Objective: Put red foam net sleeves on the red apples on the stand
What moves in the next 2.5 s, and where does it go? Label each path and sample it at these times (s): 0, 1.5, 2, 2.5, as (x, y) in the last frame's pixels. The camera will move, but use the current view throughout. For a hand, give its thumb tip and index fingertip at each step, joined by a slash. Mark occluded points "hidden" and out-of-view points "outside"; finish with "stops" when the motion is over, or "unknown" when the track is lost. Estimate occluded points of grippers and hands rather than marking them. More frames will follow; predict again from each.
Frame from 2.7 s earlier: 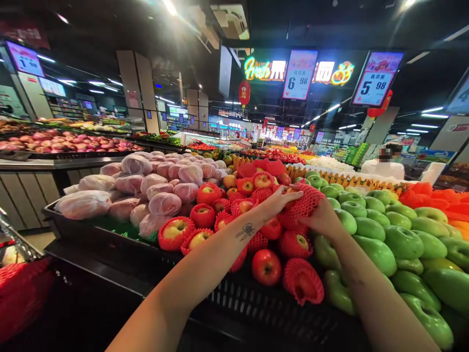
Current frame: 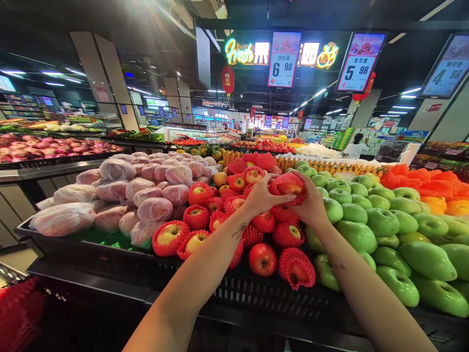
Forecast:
red apple: (289, 187) (241, 163) (220, 177) (218, 178)
red foam net sleeve: (288, 191) (240, 159) (219, 175) (218, 176)
left hand: (296, 198)/(284, 180) (251, 161)/(249, 163) (229, 180)/(211, 176) (223, 185)/(217, 183)

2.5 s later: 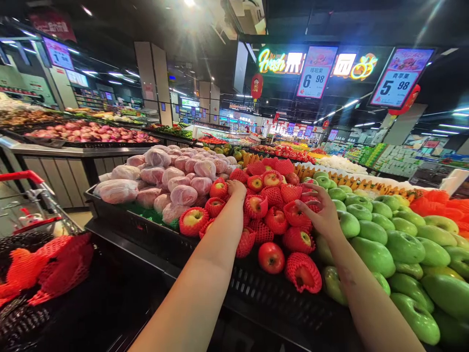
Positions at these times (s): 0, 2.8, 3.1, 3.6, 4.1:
red foam net sleeve: hidden (32, 279) (32, 279) (32, 270) (253, 183)
left hand: (242, 184)/(235, 181) (157, 264)/(155, 258) (8, 291)/(10, 286) (54, 260)/(33, 271) (252, 192)/(253, 178)

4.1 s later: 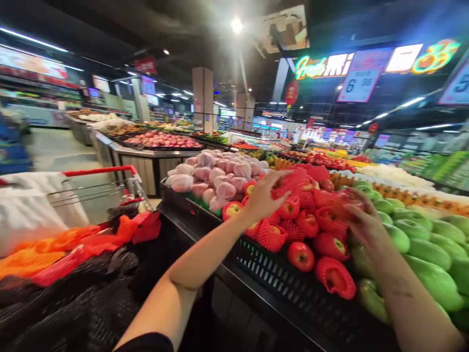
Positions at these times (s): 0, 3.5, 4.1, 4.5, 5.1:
red apple: (346, 204) (338, 209) (341, 208) (353, 200) (337, 190)
red foam net sleeve: (290, 183) (336, 201) (336, 196) (354, 198) (339, 195)
left hand: (287, 191)/(290, 179) (342, 189)/(338, 198) (327, 177)/(322, 182) (337, 196)/(332, 193) (346, 203)/(328, 178)
right hand: (344, 206)/(349, 190) (353, 200)/(342, 195) (337, 212)/(348, 193) (357, 203)/(358, 193) (370, 193)/(355, 192)

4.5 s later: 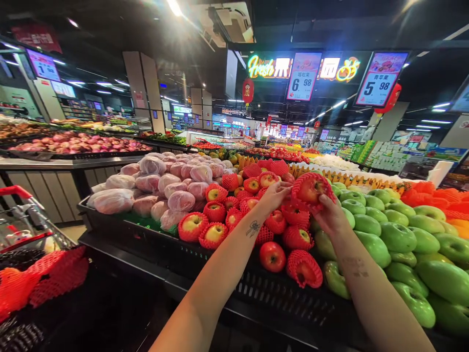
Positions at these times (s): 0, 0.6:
red apple: (311, 191) (297, 183)
red foam net sleeve: (311, 189) (299, 187)
left hand: (297, 189)/(293, 186) (305, 195)/(287, 173)
right hand: (314, 194)/(313, 183) (323, 183)/(311, 182)

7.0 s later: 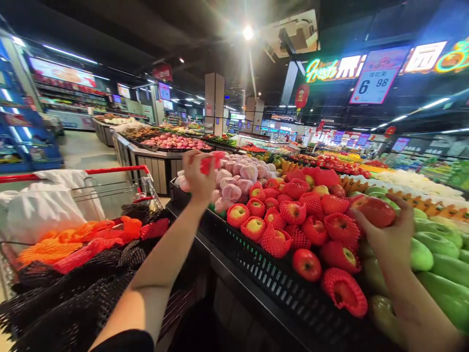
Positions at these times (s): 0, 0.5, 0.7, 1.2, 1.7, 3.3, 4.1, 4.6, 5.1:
red apple: (374, 212) (371, 217) (371, 216) (384, 215) (376, 214) hidden (370, 194) (370, 205) (369, 212)
red foam net sleeve: (210, 162) (364, 206) (364, 202) (377, 207) (355, 191) (384, 236) (369, 189) (370, 203) (377, 211)
left hand: (213, 161)/(210, 159) (373, 191)/(361, 191) (365, 194)/(346, 199) (372, 210)/(357, 201) (350, 188)/(342, 185) (370, 210)/(377, 219) (357, 194)/(364, 207) (351, 182)/(354, 198) (365, 190)/(368, 204)
right hand: (350, 209)/(383, 194) (350, 214)/(366, 207) (347, 212)/(365, 204) (353, 216)/(365, 213) (379, 202)/(372, 201) unknown

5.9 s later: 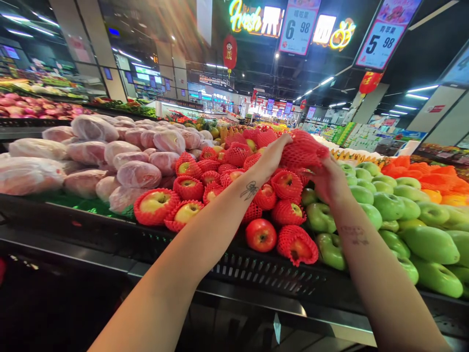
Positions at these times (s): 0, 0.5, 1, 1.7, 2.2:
left hand: (299, 133)/(295, 144) (303, 129)/(300, 144) (307, 140)/(289, 148) (294, 162)/(299, 145) (303, 171)/(307, 135)
right hand: (312, 157)/(310, 150) (292, 181)/(308, 140) (306, 162)/(311, 155) (315, 152)/(316, 152) (324, 146)/(309, 151)

